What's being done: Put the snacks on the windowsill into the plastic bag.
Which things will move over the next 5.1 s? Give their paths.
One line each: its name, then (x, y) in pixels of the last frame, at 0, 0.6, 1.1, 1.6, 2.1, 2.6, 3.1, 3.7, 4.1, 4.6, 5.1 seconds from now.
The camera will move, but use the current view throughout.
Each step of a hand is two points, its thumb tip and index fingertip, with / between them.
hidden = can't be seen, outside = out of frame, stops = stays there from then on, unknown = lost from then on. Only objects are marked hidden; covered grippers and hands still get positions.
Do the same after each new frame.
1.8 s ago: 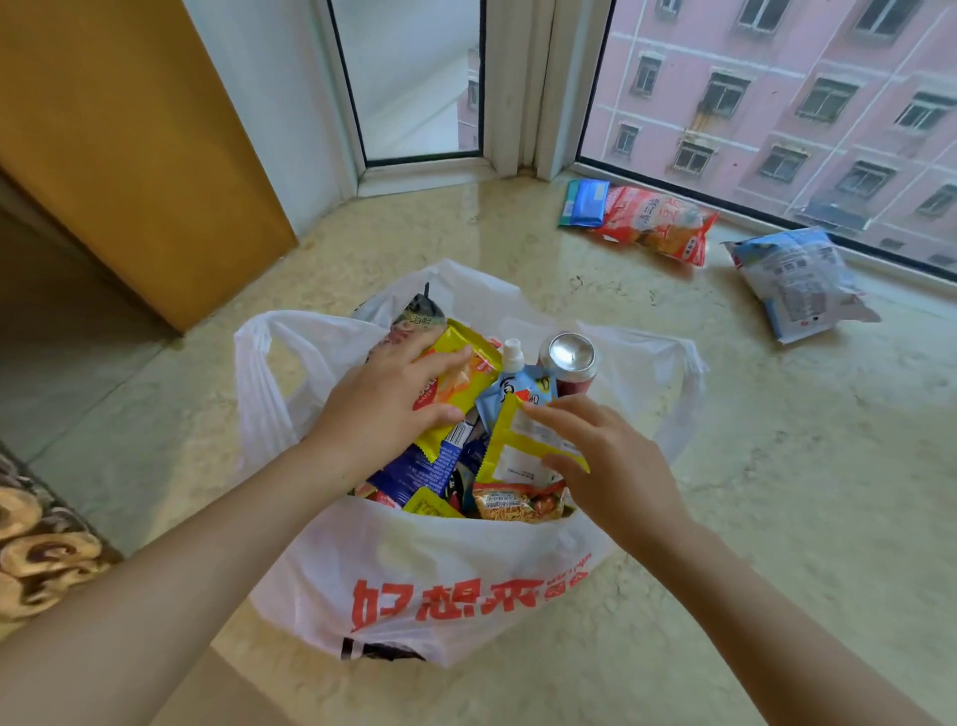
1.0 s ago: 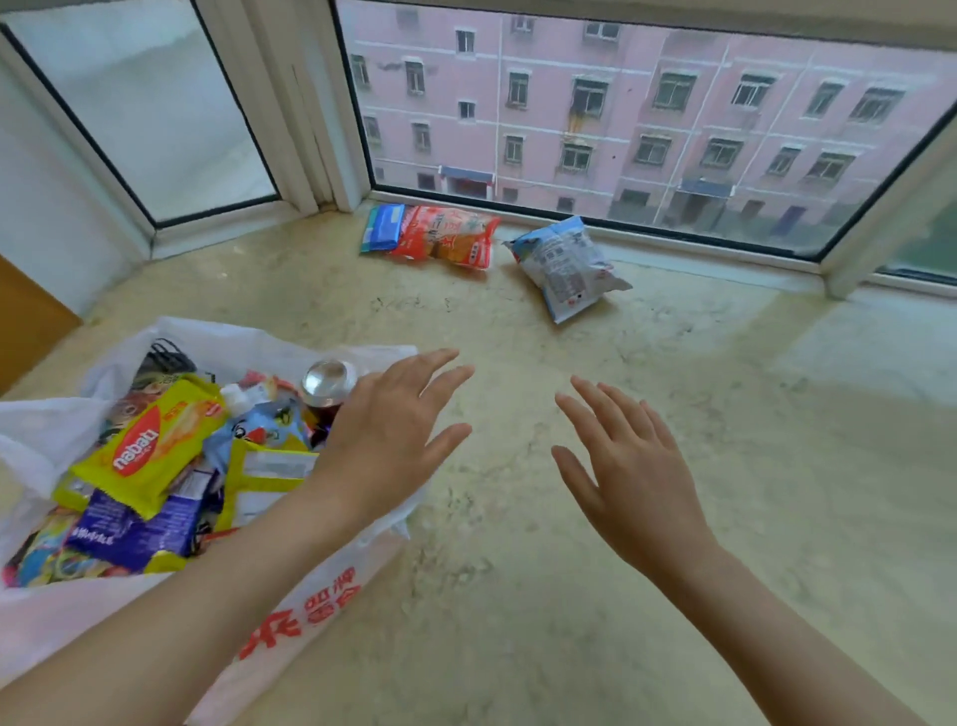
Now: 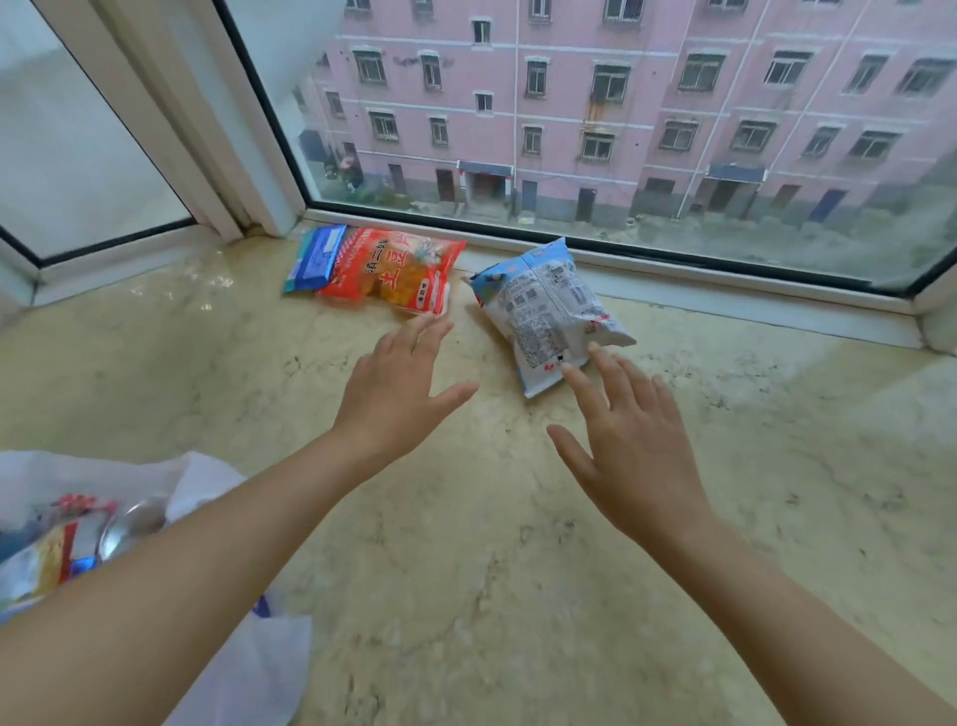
white and light blue snack bag: (546, 311) (537, 311) (542, 334) (622, 477) (569, 650) outside outside outside outside outside outside
red and orange potato slice pack: (392, 269) (397, 269) (408, 305) (491, 484) outside outside stops
white plastic bag with red print: (149, 584) (149, 584) (149, 584) (149, 584) (149, 584) (149, 584) outside outside outside outside outside
left hand: (474, 376)/(446, 310) (457, 284)/(415, 232) (459, 350)/(449, 286) (526, 578)/(545, 479) outside outside outside outside outside outside (134, 686)/(141, 528)
right hand: (557, 423)/(576, 377) (504, 344)/(531, 279) (526, 378)/(544, 315) (606, 555)/(641, 463) outside/(593, 667) outside outside outside outside (236, 653)/(195, 534) (138, 534)/(180, 486)

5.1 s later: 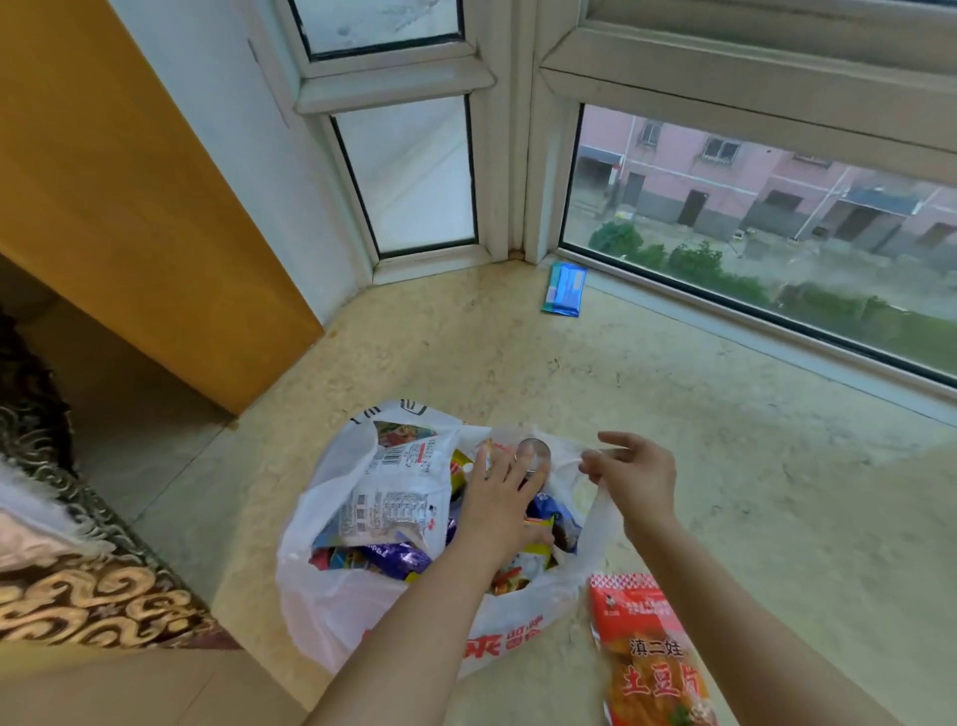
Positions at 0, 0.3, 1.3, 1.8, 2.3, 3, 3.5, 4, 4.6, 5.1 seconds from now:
red and orange potato slice pack: (650, 662) (650, 662) (650, 662) (650, 662) (644, 703) (485, 574) (497, 521) (523, 543) stops
white plastic bag with red print: (441, 539) (452, 537) (424, 558) (393, 556) (393, 556) (413, 528) (430, 511) (453, 509) stops
left hand: (557, 526)/(544, 453) (551, 532)/(548, 452) (561, 492)/(543, 454) (610, 637)/(621, 574) (591, 642)/(595, 582) (478, 623)/(478, 593) (471, 602)/(474, 591) (454, 456)/(460, 421) (582, 398)/(559, 348) (592, 338)/(566, 300)
right hand: (589, 459)/(597, 440) (620, 445)/(626, 425) (659, 423)/(654, 416) (615, 665)/(682, 612) (601, 691)/(673, 626) (432, 586)/(535, 505) (475, 557)/(522, 518) (553, 586)/(557, 573) (638, 467)/(661, 448) (616, 423)/(643, 399)

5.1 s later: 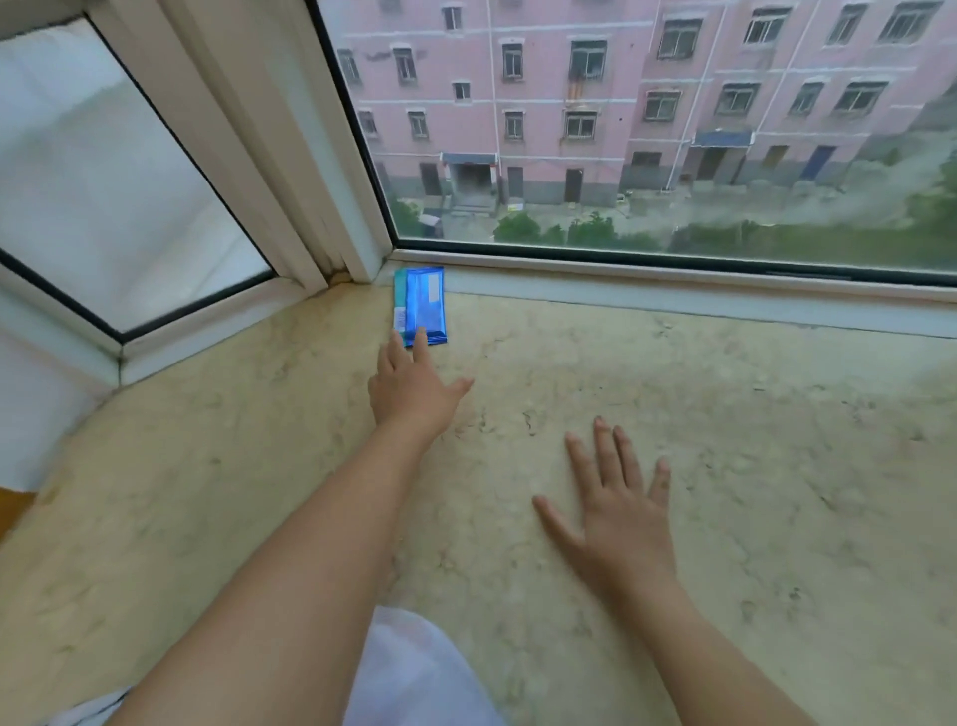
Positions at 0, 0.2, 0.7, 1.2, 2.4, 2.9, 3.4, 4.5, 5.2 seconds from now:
small blue and teal packet: (420, 305) (420, 304) (434, 306) (388, 354) outside outside outside stops
left hand: (470, 371)/(413, 324) (454, 328)/(410, 303) (434, 305)/(404, 304) (375, 376)/(353, 336) unknown
right hand: (542, 501)/(574, 441) (535, 453)/(567, 397) (533, 437)/(562, 386) (542, 477)/(563, 421) unknown

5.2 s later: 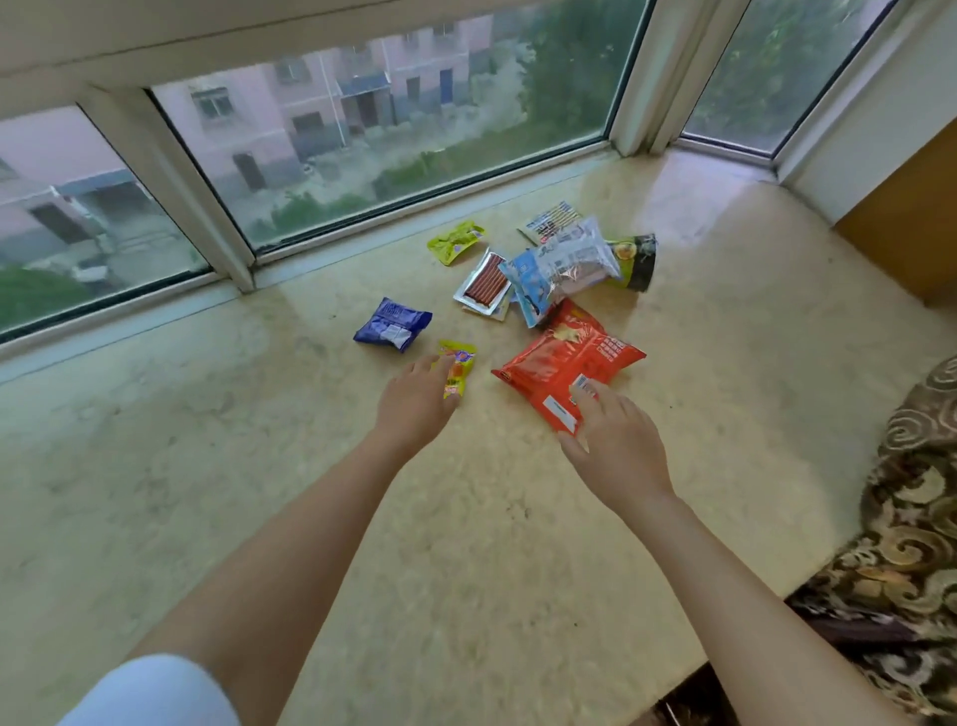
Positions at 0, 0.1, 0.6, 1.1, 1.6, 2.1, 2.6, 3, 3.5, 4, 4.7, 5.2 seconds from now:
small yellow snack pouch: (456, 367) (456, 367) (456, 369) (460, 364) (431, 379) (302, 518) hidden hidden hidden hidden hidden hidden
red chip bag: (568, 364) (568, 364) (568, 367) (560, 364) (548, 390) (478, 473) outside hidden hidden outside outside outside
left hand: (458, 391)/(451, 352) (459, 382)/(453, 347) (462, 383)/(440, 338) (466, 377)/(455, 350) (439, 396)/(420, 364) (340, 506)/(308, 453) outside unknown
right hand: (563, 431)/(574, 386) (566, 415)/(585, 373) (572, 386)/(621, 383) (555, 379)/(588, 372) (564, 418)/(589, 384) (509, 518)/(537, 446) outside unknown

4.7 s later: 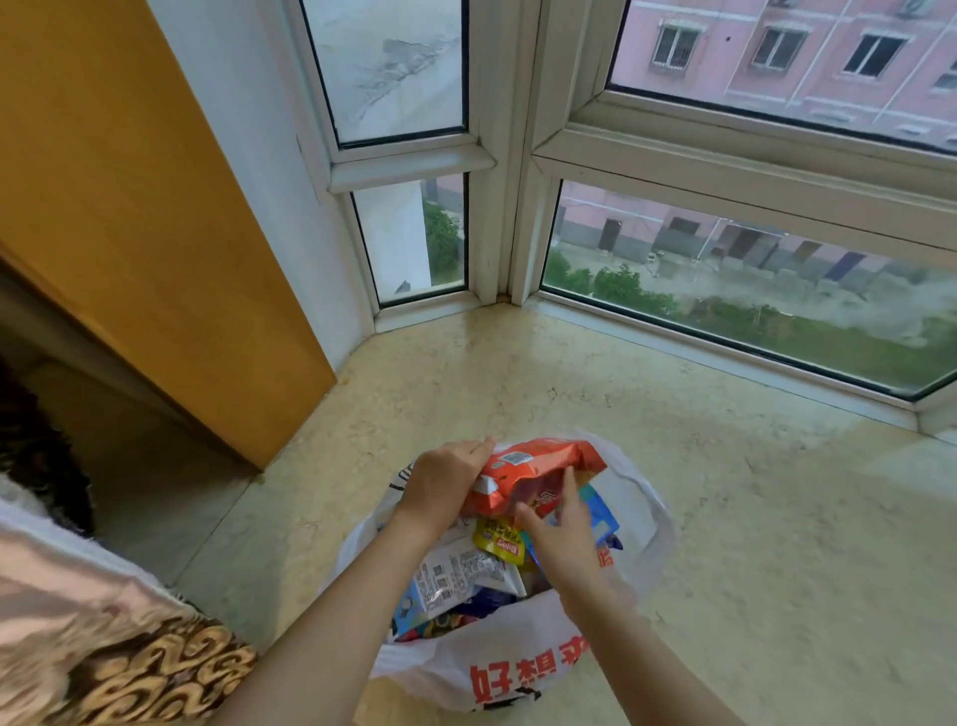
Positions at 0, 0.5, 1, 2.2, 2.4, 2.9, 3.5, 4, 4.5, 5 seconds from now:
red chip bag: (532, 473) (521, 470) (507, 462) stops
white plastic bag with red print: (501, 576) (508, 570) (489, 561) stops
left hand: (475, 512)/(484, 456) (470, 466)/(490, 434) (560, 508)/(571, 469) outside outside outside outside outside outside outside
right hand: (516, 500)/(562, 455) (477, 505)/(500, 450) (578, 605)/(583, 561) outside outside outside outside outside outside outside

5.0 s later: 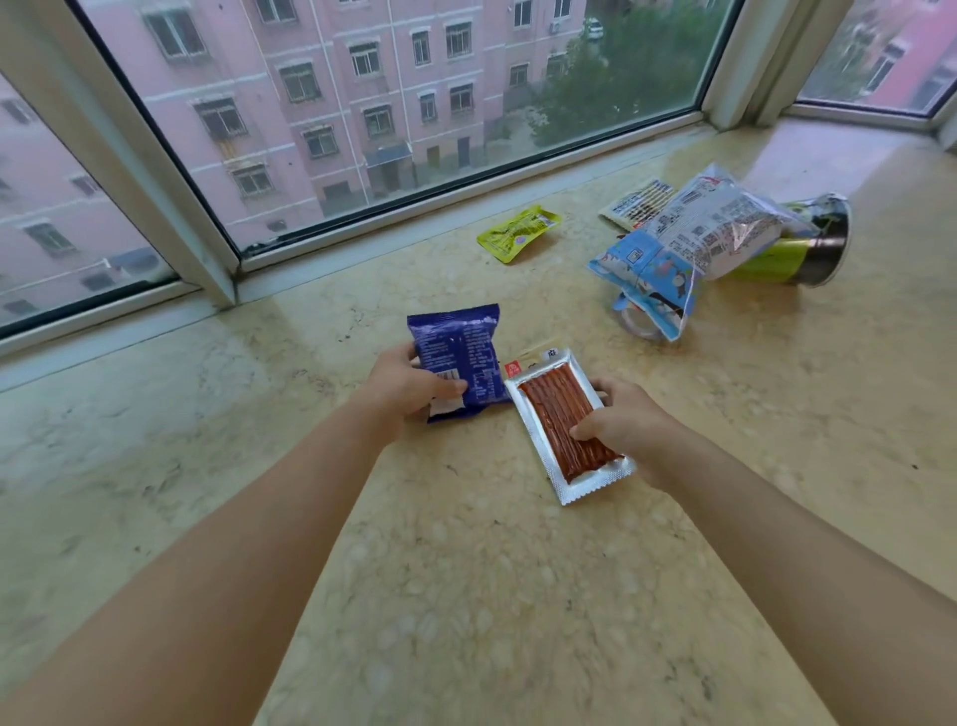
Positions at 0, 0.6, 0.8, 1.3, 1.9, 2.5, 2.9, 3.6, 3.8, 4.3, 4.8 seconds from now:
dark blue snack packet: (458, 361) (417, 460) (306, 537) hidden hidden hidden hidden hidden hidden hidden hidden
silver pack of red spicy strips: (568, 424) (544, 497) (517, 549) hidden hidden hidden hidden hidden hidden hidden hidden
left hand: (467, 392)/(451, 354) (400, 504)/(382, 435) (273, 617)/(248, 512) unknown
right hand: (573, 436)/(566, 389) (552, 508)/(566, 428) (521, 580)/(542, 460) unknown

